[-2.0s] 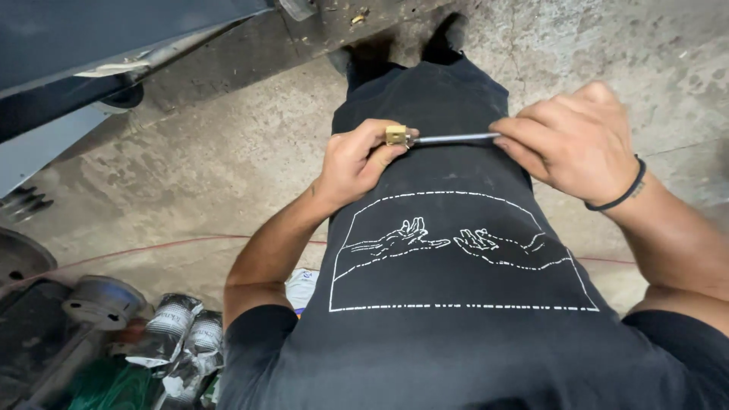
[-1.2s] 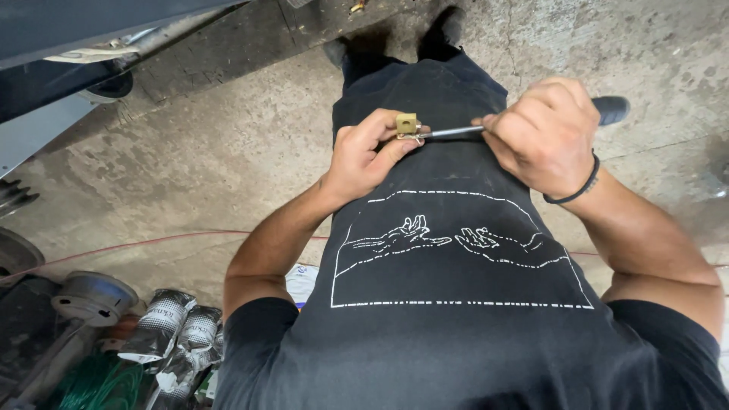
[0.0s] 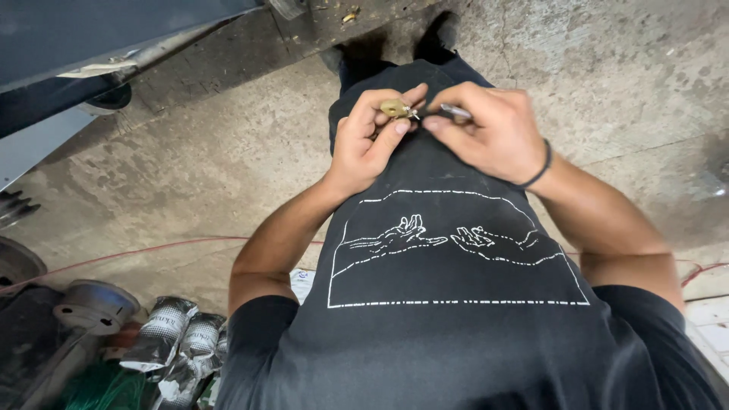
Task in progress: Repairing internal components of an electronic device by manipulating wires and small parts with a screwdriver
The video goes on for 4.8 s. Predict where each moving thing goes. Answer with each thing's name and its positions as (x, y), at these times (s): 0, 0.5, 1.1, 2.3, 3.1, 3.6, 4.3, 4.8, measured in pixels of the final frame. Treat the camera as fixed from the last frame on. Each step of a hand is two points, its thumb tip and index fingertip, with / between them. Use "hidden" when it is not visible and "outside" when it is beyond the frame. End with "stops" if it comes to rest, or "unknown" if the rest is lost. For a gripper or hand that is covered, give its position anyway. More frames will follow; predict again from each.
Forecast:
small brass hinged clamp: (396, 109) (392, 109) (384, 103) (391, 92) (399, 97) (403, 99) stops
screwdriver with dark gray handle: (461, 114) (447, 106) (471, 71) (472, 84) (482, 89) (485, 92) (486, 104) (488, 103)
left hand: (405, 119)/(407, 104) (404, 112)/(402, 100) (397, 113)/(391, 100) (399, 108)/(397, 89) (404, 113)/(403, 93) (407, 116)/(408, 96) (409, 116)/(409, 99) (409, 119)/(410, 102)
right hand: (429, 121)/(433, 106) (417, 111)/(420, 106) (442, 86)/(459, 87) (434, 90)/(431, 82) (432, 101)/(447, 91) (433, 99)/(448, 96) (434, 104)/(449, 101) (442, 97)/(451, 102)

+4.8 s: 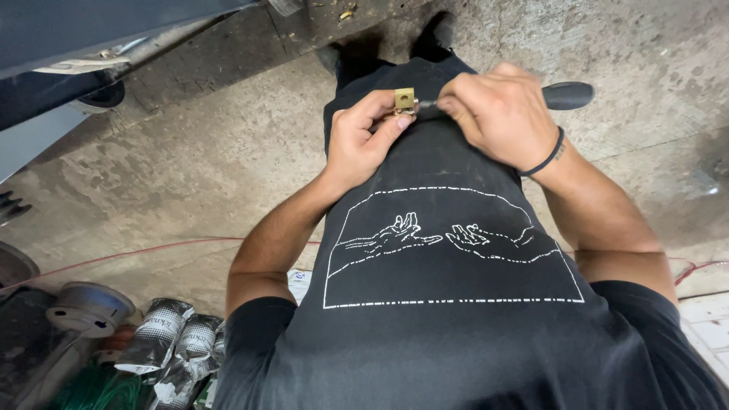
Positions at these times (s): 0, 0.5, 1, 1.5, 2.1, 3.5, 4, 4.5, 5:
small brass hinged clamp: (404, 101) (408, 104) (411, 107) (416, 110) (413, 105) (417, 131) (415, 128) (420, 128) (416, 124)
screwdriver with dark gray handle: (487, 101) (495, 91) (490, 112) (498, 97) (499, 91) hidden hidden hidden hidden
left hand: (409, 117)/(409, 101) (411, 121)/(413, 103) (414, 124)/(416, 107) (416, 127)/(419, 109) (416, 123)/(419, 103) (414, 145)/(396, 132) (416, 140)/(399, 125) (421, 140)/(395, 127) (420, 143)/(392, 129)
right hand: (441, 96)/(451, 100) (438, 97)/(448, 94) (438, 106)/(447, 94) (448, 97)/(457, 97) (459, 81)/(457, 82) (416, 138)/(414, 122) (415, 130)/(414, 122) (417, 109)/(419, 116) (425, 126)/(419, 119)

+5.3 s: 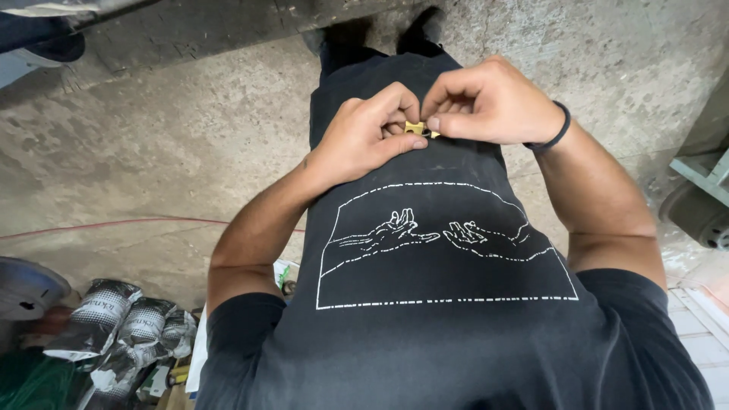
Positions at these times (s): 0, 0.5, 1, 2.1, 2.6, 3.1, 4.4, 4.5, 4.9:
small brass hinged clamp: (420, 130) (431, 145) (427, 130) (420, 136) (428, 142) (426, 141) (408, 92) (397, 84) (420, 104)
left hand: (425, 145)/(409, 123) (426, 153)/(414, 143) (425, 149)/(407, 128) (426, 151)/(409, 131) (429, 147)/(423, 134) (427, 143)/(419, 135) (406, 107)/(403, 91) (396, 96)/(392, 80) (417, 122)/(406, 88)
right hand: (434, 123)/(426, 117) (423, 99)/(424, 107) (437, 122)/(430, 111) (431, 132)/(425, 129) (438, 138)/(434, 138) (437, 131)/(433, 139) (430, 138)/(435, 129) (446, 132)/(450, 129) (451, 102)/(454, 81)

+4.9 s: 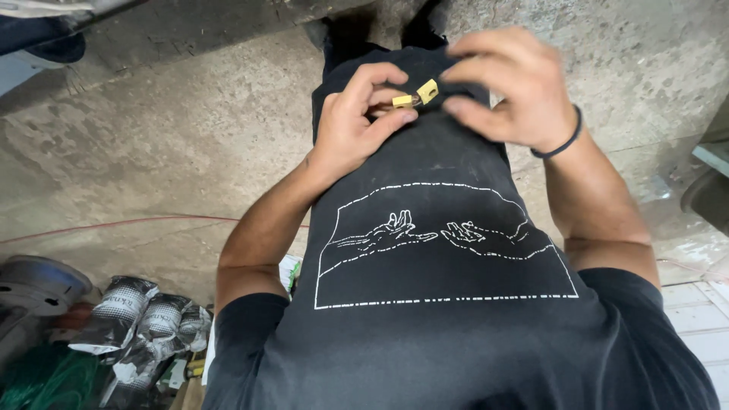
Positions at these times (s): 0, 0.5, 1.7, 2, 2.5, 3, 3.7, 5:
small brass hinged clamp: (416, 98) (409, 112) (399, 70) (414, 87) (410, 97) (410, 102) (404, 120) (416, 102)
left hand: (414, 116)/(401, 82) (417, 118)/(403, 111) (388, 78)/(392, 67) (405, 95)/(410, 83) (407, 107)/(405, 98) (404, 112)/(399, 97) (395, 122)/(410, 103) (423, 130)/(413, 70)
right hand: (447, 95)/(450, 73) (419, 111)/(415, 106) (430, 117)/(426, 114) (439, 79)/(427, 60) (423, 100)/(423, 92) (434, 106)/(425, 102) (418, 128)/(400, 129) (433, 91)/(435, 93)

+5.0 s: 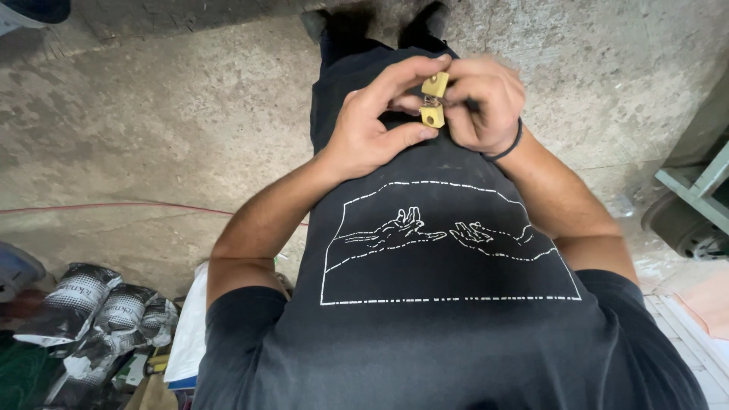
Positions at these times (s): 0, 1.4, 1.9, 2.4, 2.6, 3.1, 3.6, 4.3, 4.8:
small brass hinged clamp: (433, 100) (436, 91) (431, 86) (421, 92) (427, 103) (443, 132) (439, 139) (449, 169) (446, 175)
left hand: (438, 129)/(435, 67) (438, 105)/(437, 59) (430, 101)/(435, 62) (419, 114)/(424, 78) (445, 111)/(409, 113) (435, 125)/(414, 140) (429, 126)/(408, 143) (441, 177)/(433, 161) (439, 187)/(418, 165)
right hand: (450, 91)/(452, 93) (448, 80)/(449, 88) (445, 85)/(439, 83) (424, 106)/(428, 94) (434, 124)/(435, 116) (435, 142)/(435, 134) (433, 146)/(434, 141) (439, 185)/(451, 155) (439, 190)/(450, 159)

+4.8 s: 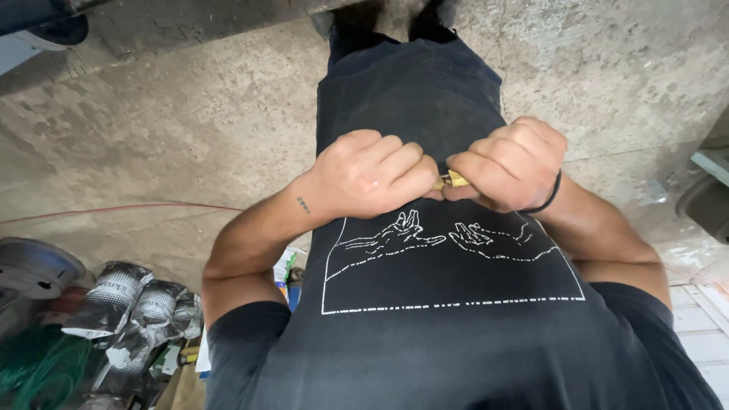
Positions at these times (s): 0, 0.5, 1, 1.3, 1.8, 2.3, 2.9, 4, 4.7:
small brass hinged clamp: (450, 179) (449, 173) (444, 171) (445, 175) (459, 182) (453, 176) (450, 144) (435, 115) (443, 111)
left hand: (441, 193)/(421, 170) (439, 179)/(420, 165) (445, 182)/(423, 167) (444, 181)/(427, 170) (452, 190)/(435, 171) (451, 183)/(435, 168) (445, 160)/(424, 153) (438, 117)/(432, 128) (426, 119)/(433, 128)
right hand: (444, 194)/(455, 161) (452, 192)/(459, 153) (449, 171)/(454, 165) (451, 168)/(458, 176) (459, 169)/(463, 172) (465, 175)/(458, 169) (448, 151)/(448, 122) (449, 120)/(452, 119) (531, 78)/(549, 87)

